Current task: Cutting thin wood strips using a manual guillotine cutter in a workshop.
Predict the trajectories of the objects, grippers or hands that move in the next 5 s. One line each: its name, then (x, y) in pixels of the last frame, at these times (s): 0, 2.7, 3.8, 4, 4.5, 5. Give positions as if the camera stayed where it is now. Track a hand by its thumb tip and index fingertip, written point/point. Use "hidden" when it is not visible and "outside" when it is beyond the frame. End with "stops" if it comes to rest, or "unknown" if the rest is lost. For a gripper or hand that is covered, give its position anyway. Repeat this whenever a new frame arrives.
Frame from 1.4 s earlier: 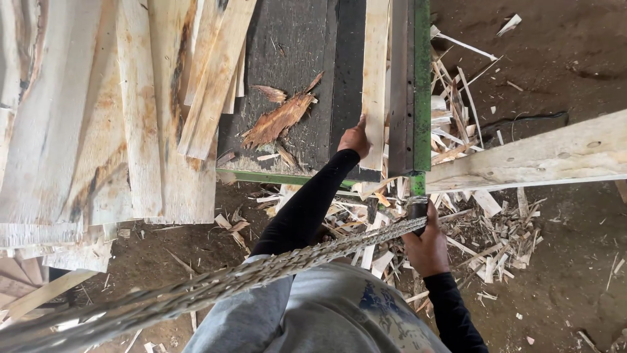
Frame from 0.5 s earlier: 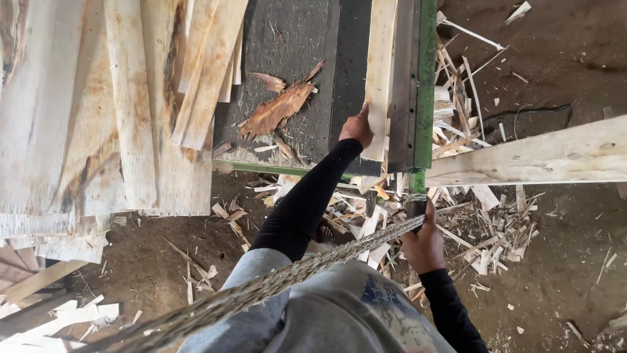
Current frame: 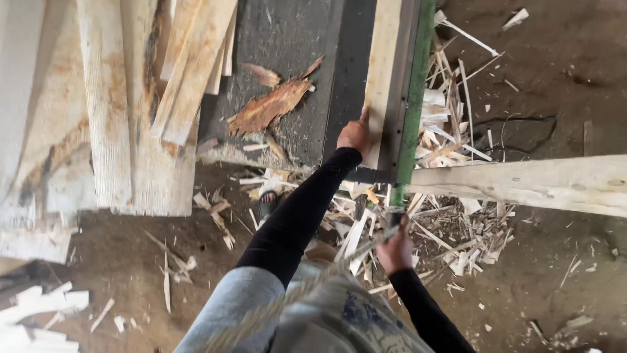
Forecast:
green guillotine blade arm with handle: (409, 103) (415, 56) (420, 63) (418, 81) (417, 86) (419, 71)
narrow pale wood strip: (382, 69) (23, 64) stops
long yellowish wood strip: (199, 64) (241, 6) (338, 50) (341, 81) (342, 79) (361, 59)
left hand: (363, 129)/(362, 98) (241, 140)/(246, 128) (312, 197)/(323, 182) (314, 201)/(327, 186) (323, 184)/(324, 176) (339, 165)/(329, 140)
right hand: (381, 230)/(405, 206) (398, 238)/(416, 220) (397, 230)/(410, 214) (399, 231)/(413, 211) (398, 234)/(409, 213) (394, 232)/(409, 210)

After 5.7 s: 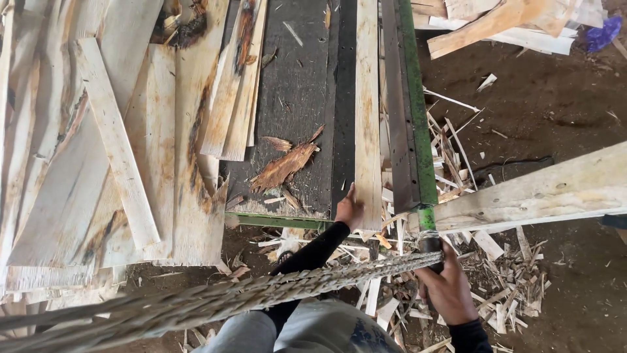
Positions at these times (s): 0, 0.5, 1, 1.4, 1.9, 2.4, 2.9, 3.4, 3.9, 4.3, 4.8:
green guillotine blade arm with handle: (411, 113) (410, 116) (401, 112) (400, 114) (392, 121) (395, 111) (399, 109) (397, 117) (393, 130) (392, 136) (397, 143)
long yellowish wood strip: (367, 113) (360, 128) (355, 133) (354, 137) (356, 136) (358, 117) (356, 127) (359, 125) (360, 124) (362, 130) (364, 143)
left hand: (360, 202)/(350, 180) (350, 239)/(340, 215) (349, 247)/(338, 224) (347, 250)/(337, 227) (350, 247)/(341, 222) (353, 205)/(345, 183) (349, 227)/(341, 203) (354, 218)/(344, 195) (356, 190)/(348, 169) stops
right hand: (415, 269)/(425, 247) (421, 274)/(428, 247) (415, 270)/(424, 240) (413, 272)/(417, 241) (394, 265)/(400, 256) (407, 263)/(413, 251) (413, 263)/(420, 249) (400, 262)/(409, 250) (400, 268)/(415, 246) (393, 262)/(413, 242) (401, 262)/(418, 240)

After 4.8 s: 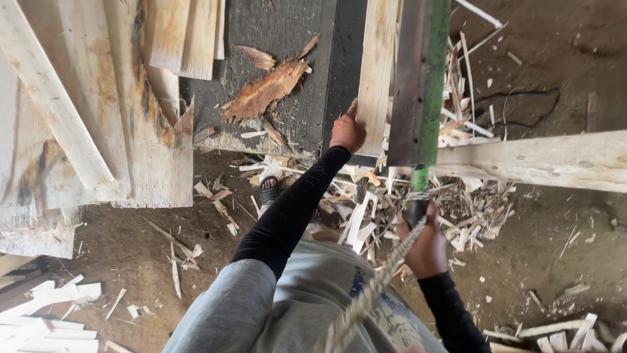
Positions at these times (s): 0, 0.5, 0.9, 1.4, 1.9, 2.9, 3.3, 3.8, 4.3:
green guillotine blade arm with handle: (426, 78) (412, 73) (430, 74) (444, 79) (442, 85) (442, 85) (458, 96) (463, 65) (465, 50)
long yellowish wood strip: (377, 69) (373, 56) (379, 49) (378, 62) (362, 87) (213, 4) (260, 45) (372, 81) (361, 60)
left hand: (360, 124)/(356, 97) (362, 123)/(353, 96) (364, 124)/(359, 110) (357, 148)/(362, 145) (357, 118)/(353, 109) (280, 62)/(267, 43) (288, 86)/(284, 76) (367, 205)/(356, 182) (346, 193)/(337, 158)
right hand: (403, 224)/(425, 201) (388, 216)/(403, 197) (407, 227)/(422, 201) (435, 225)/(410, 204) (353, 219)/(355, 209) (431, 192)/(438, 183) (452, 251)/(439, 215) (431, 249)/(435, 219) (422, 242)/(434, 213)

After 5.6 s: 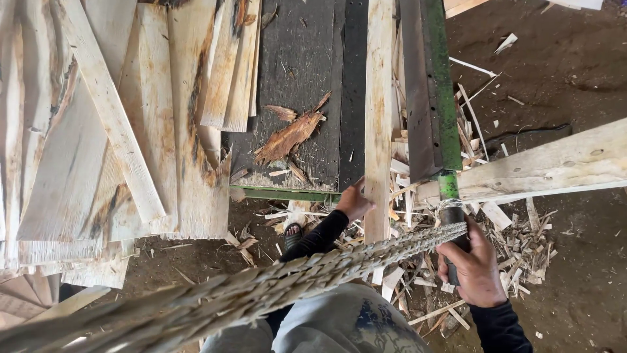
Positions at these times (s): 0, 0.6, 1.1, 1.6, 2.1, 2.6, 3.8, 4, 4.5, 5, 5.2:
green guillotine blade arm with handle: (433, 93) (418, 98) (415, 111) (415, 119) (406, 128) (420, 95) (407, 55) stops
long yellowish wood strip: (378, 113) (379, 117) (379, 126) (379, 128) (374, 133) (362, 97) (107, 68) (61, 63) stops
wood strip with dark bark stain: (225, 49) (225, 49) (225, 49) (225, 49) (225, 49) (225, 49) (225, 49) (225, 49) outside (226, 60) (243, 75)
left hand: (373, 208)/(361, 177) (378, 207)/(363, 174) (377, 202)/(364, 167) (377, 181)/(365, 150) (371, 177)/(360, 147) (356, 172)/(357, 165) (151, 175)/(123, 166) (211, 134)/(189, 118) (213, 118)/(209, 119) (292, 216)/(301, 211) (283, 193)/(298, 184)
right hand: (440, 245)/(446, 211) (417, 248)/(426, 226) (414, 246)/(428, 228) (419, 245)/(432, 225) (407, 245)/(418, 226) (418, 246)/(430, 230) (293, 219)/(293, 210) (289, 219)/(290, 211) (307, 237)/(310, 229) (304, 186)/(307, 173) (330, 216)/(330, 204)

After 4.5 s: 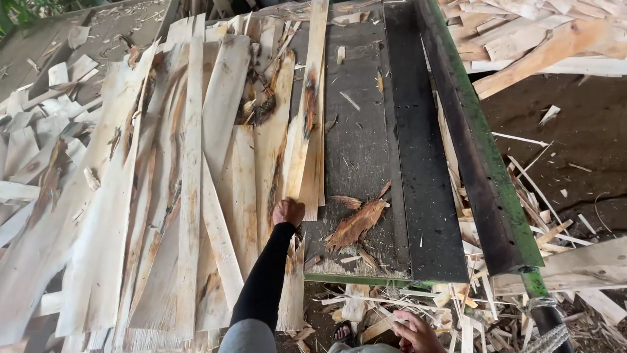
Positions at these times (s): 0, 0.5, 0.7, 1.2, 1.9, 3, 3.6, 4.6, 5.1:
green guillotine blade arm with handle: (475, 142) (475, 142) (475, 142) (475, 142) (475, 142) (475, 142) (475, 142) (505, 205) (515, 206)
wood strip with dark bark stain: (309, 103) (361, 172) (371, 180) (382, 228) (389, 214) (436, 195) (423, 206) (419, 246) (406, 224)
left hand: (296, 205)/(292, 207) (386, 300)/(391, 294) (376, 276)/(387, 266) (326, 178)/(344, 174) (293, 191)/(294, 186) (355, 243)/(360, 233) (222, 280)/(227, 270) (364, 237)/(367, 234) (387, 219)/(386, 218)
right hand: (396, 324)/(395, 314) (394, 267)/(391, 254) (421, 300)/(416, 285) outside outside (473, 337)/(472, 326) (496, 280)/(517, 272) (537, 343)/(531, 310) (542, 332)/(552, 314)

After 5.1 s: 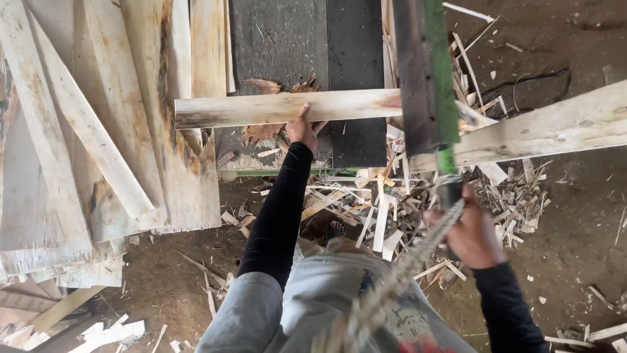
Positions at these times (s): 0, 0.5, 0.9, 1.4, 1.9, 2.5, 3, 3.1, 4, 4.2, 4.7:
green guillotine blade arm with handle: (429, 78) (400, 79) (413, 74) (421, 64) (418, 73) (401, 81) (404, 65) (408, 47) (406, 78) stops
wood strip with dark bark stain: (294, 107) (281, 112) (279, 131) (290, 130) (307, 111) (304, 100) (290, 133) (280, 149) (109, 114) stops
left hand: (306, 104)/(306, 103) (299, 107)/(303, 107) (291, 142)/(292, 137) (284, 163)/(282, 156) (296, 103)/(291, 99) (300, 95)/(293, 92) (260, 133)/(275, 126) (260, 158)/(262, 144) (308, 137)/(302, 124) (321, 116)/(313, 104) (327, 122)/(313, 107)
right hand: (430, 211)/(443, 195) (407, 211)/(417, 190) (418, 213)/(426, 195) (423, 212)/(432, 195) (423, 215)/(433, 188) (402, 206)/(411, 198) (411, 212)/(426, 198) (418, 208)/(427, 195) (425, 201)/(417, 180) (417, 185)/(411, 174) (407, 141)/(414, 144)

